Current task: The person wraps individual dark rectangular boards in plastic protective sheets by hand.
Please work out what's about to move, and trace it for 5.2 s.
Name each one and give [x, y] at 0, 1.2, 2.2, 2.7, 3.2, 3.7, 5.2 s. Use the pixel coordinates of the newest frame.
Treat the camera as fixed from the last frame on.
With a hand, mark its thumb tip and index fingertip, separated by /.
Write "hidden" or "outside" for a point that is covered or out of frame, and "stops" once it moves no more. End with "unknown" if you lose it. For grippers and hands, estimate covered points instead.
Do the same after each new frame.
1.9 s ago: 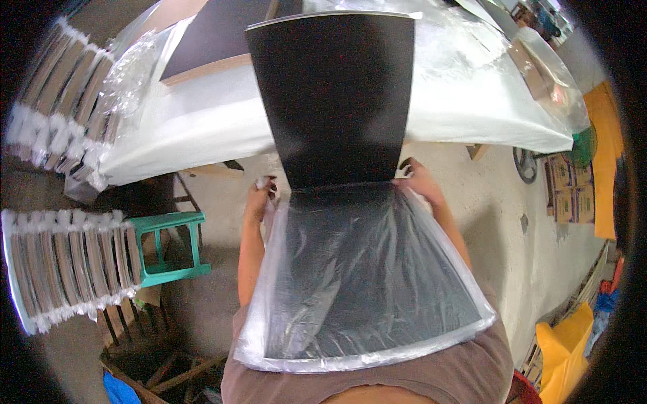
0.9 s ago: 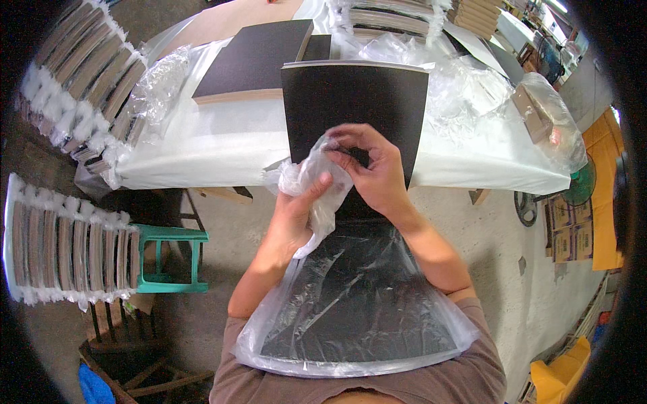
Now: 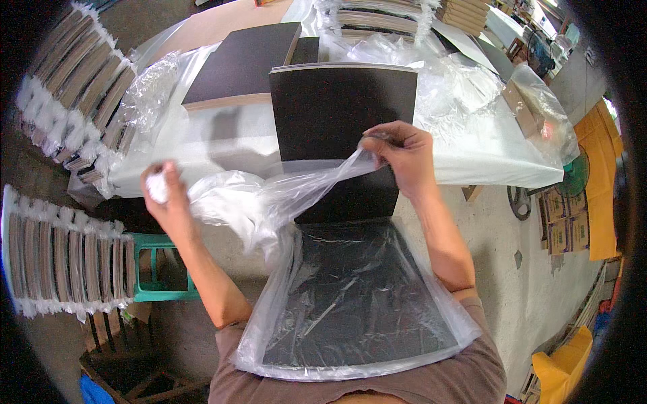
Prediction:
bunch of clear plastic bags: [227, 202] [303, 217] [335, 265] [276, 193] [270, 193] [278, 227] [301, 187]
black and white board: [342, 131] [342, 131] [342, 131] [342, 131] [345, 173] [361, 201] [358, 303]
clear plastic bag: [318, 184] [405, 200] [312, 170] [348, 97] [354, 117] [364, 200] [357, 312]
left hand: [185, 161]/[176, 160] [298, 282]/[299, 264] [213, 162]/[237, 138] [268, 102]/[263, 72] [258, 139]/[257, 119] [286, 192]/[286, 188] [290, 153]/[309, 149]
right hand: [366, 139]/[365, 133] [463, 96]/[451, 84] [394, 222]/[358, 191] [416, 109]/[415, 75] [455, 130]/[453, 106] [415, 191]/[403, 189] [332, 146]/[333, 144]

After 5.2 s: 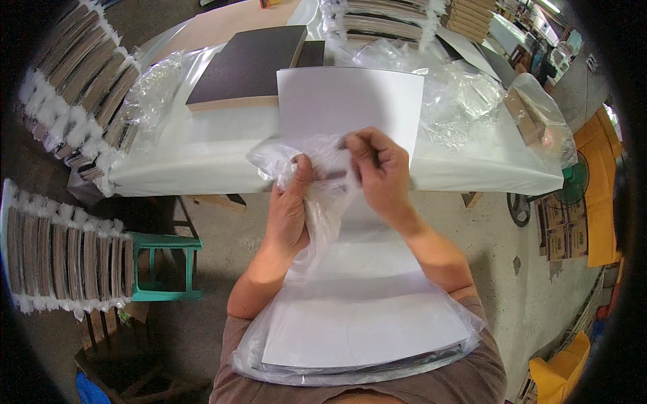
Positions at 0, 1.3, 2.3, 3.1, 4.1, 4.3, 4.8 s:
bunch of clear plastic bags: [308, 192] [315, 207] [314, 232] [304, 270] [293, 213] [283, 206] [280, 251]
black and white board: [350, 121] [350, 121] [350, 121] [350, 121] [350, 121] [355, 165] [369, 193]
clear plastic bag: hidden [355, 173] [378, 195] [349, 205] [355, 95] [358, 115] [369, 193]
left hand: [298, 157]/[316, 153] [333, 149]/[333, 146] [335, 257]/[351, 215] [263, 197]/[289, 188] [273, 103]/[275, 82] [260, 128]/[260, 112] [288, 218]/[291, 206]
right hand: [340, 151]/[341, 150] [374, 145]/[381, 135] [426, 111]/[413, 125] [396, 235]/[373, 217] [430, 93]/[429, 78] [454, 127]/[451, 108] [423, 214]/[415, 207]

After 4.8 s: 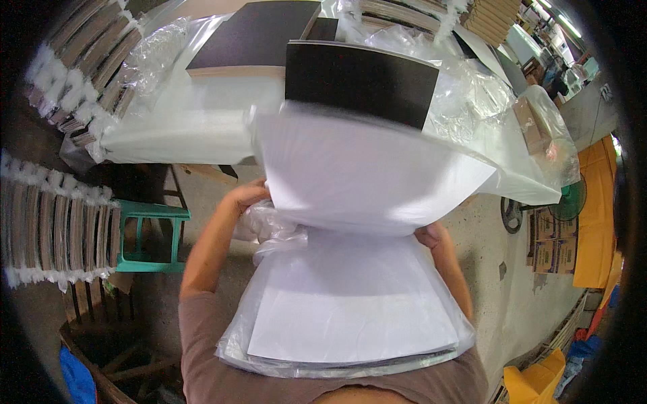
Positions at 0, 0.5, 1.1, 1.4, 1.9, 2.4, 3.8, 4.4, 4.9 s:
bunch of clear plastic bags: [269, 228] [261, 226] [256, 154] [324, 173] [319, 161] [339, 181] [272, 164] [317, 182] [312, 182]
black and white board: [364, 177] [345, 286] [353, 290] stops
clear plastic bag: [364, 177] [345, 294] [352, 296] stops
clear plastic bag: hidden hidden hidden hidden hidden hidden [360, 158] [373, 166] [368, 160]
left hand: [279, 195]/[283, 183] [272, 200]/[270, 188] [218, 108]/[241, 64] [287, 128]/[311, 123] [321, 131]/[319, 127] [349, 140]/[350, 138] [260, 111]/[239, 83] [376, 140]/[366, 135] [360, 128]/[355, 128]
right hand: [417, 204]/[409, 196] [385, 211]/[388, 201] [323, 181]/[332, 126] [360, 121]/[363, 122] [398, 115]/[414, 91] [370, 128]/[365, 85] [401, 119]/[408, 100] [392, 117]/[397, 102] [388, 130]/[389, 114]

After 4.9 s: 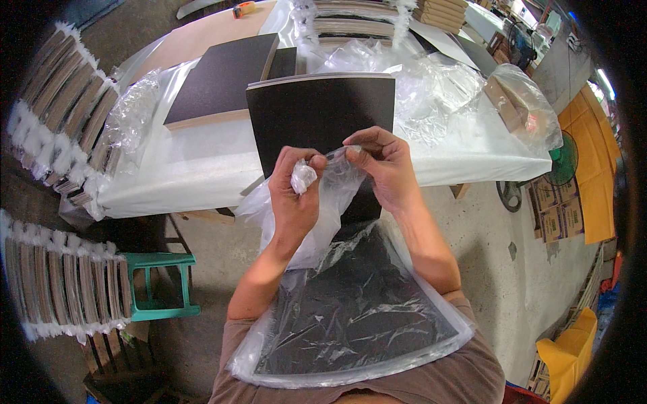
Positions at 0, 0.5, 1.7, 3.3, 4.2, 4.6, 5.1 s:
bunch of clear plastic bags: [288, 217] [319, 211] [259, 228] [264, 244] [275, 218] [308, 199] [292, 199]
black and white board: [321, 129] [321, 129] [321, 129] [341, 260] [348, 309] stops
clear plastic bag: [337, 187] [378, 211] [333, 144] [342, 261] [347, 316] stops
left hand: [323, 158]/[319, 159] [300, 288]/[321, 263] [246, 178]/[242, 159] [277, 256]/[278, 247] [220, 185]/[235, 130] [330, 195]/[304, 146] [333, 166]/[324, 164]
right hand: [349, 154]/[348, 138] [437, 107]/[416, 88] [398, 163]/[391, 117] [408, 228]/[401, 214] [281, 217]/[282, 178] [328, 157]/[327, 146] [345, 144]/[353, 121]

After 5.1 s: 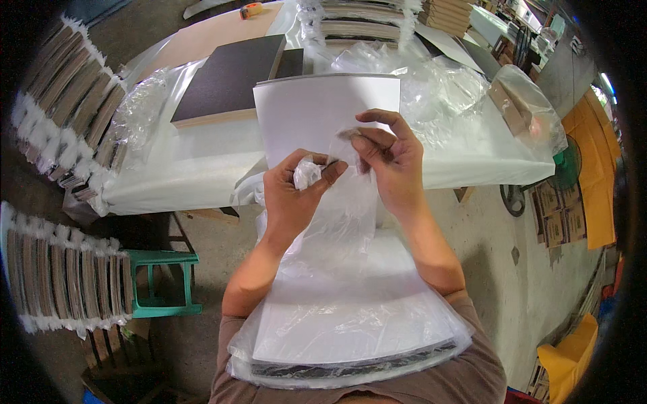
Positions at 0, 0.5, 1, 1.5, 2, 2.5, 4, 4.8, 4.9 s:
bunch of clear plastic bags: [298, 197] [297, 200] [289, 189] [270, 181] [230, 243] [263, 253] [263, 235] [292, 197] [303, 197]
black and white board: [326, 126] [326, 126] [326, 126] [326, 126] [326, 126] [326, 126] [342, 295] [354, 303] [354, 303]
clear plastic bag: [344, 197] [339, 211] [339, 211] [326, 193] [331, 195] [370, 192] [339, 300] [353, 308] [353, 308]
left hand: [340, 165]/[331, 163] [326, 170]/[323, 159] [325, 173]/[315, 178] [299, 171]/[300, 167] [186, 180]/[200, 156] [220, 180]/[217, 159] [276, 239]/[276, 230] [318, 186]/[298, 125] [306, 172]/[305, 155]
right hand: [353, 143]/[361, 121] [345, 172]/[350, 147] [352, 150]/[356, 151] [349, 202]/[342, 197] [395, 239]/[379, 206] [371, 239]/[344, 204] [403, 232]/[396, 223] [303, 176]/[307, 154] [327, 157]/[332, 147]

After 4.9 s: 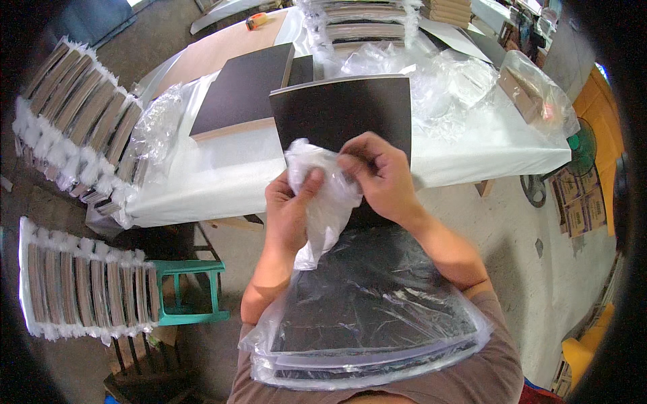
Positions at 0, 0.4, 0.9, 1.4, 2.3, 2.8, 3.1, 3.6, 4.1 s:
bunch of clear plastic bags: [321, 200] [328, 188] [331, 192] [338, 202] [340, 212] [336, 205] [336, 206] [353, 203] [290, 198]
left hand: [322, 176]/[322, 159] [325, 176]/[328, 165] [349, 184]/[344, 168] [331, 185]/[323, 189] [339, 164]/[337, 158] [314, 170]/[306, 176] [321, 162]/[307, 175] [369, 209]/[347, 158] [227, 158]/[221, 168]
right hand: [343, 160]/[346, 150] [344, 155]/[348, 149] [344, 164]/[343, 152] [375, 138]/[385, 109] [364, 154]/[362, 129] [359, 139]/[368, 138] [348, 150]/[349, 141] [369, 143]/[375, 131] [383, 152]/[398, 137]

